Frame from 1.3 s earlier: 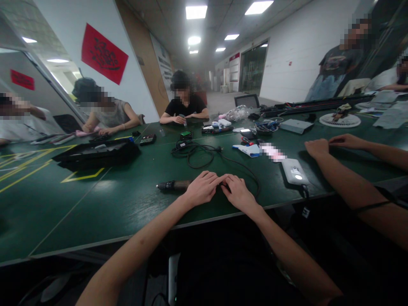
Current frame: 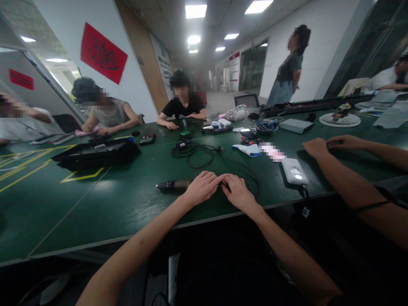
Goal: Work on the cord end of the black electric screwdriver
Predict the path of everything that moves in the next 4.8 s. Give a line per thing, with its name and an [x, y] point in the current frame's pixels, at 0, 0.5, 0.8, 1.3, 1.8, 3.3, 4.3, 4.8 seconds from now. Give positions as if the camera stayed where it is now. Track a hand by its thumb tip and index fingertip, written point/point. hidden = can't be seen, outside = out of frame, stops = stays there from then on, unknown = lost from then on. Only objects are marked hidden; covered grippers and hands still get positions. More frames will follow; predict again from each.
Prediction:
left hand: [218, 186]/[227, 175] [216, 185]/[225, 174] [216, 187]/[219, 182] [216, 186]/[218, 182] stops

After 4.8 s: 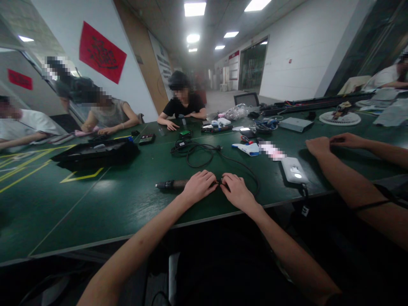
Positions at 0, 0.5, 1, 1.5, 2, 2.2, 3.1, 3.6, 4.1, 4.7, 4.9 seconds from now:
right hand: [223, 184]/[223, 186] [223, 184]/[223, 186] [223, 184]/[223, 185] [223, 184]/[223, 185] [223, 184]/[223, 185] [223, 184]/[223, 186] [223, 184]/[223, 185] [223, 184]/[223, 186] [223, 184]/[223, 185] [219, 176]/[220, 177] [218, 177]/[220, 179]

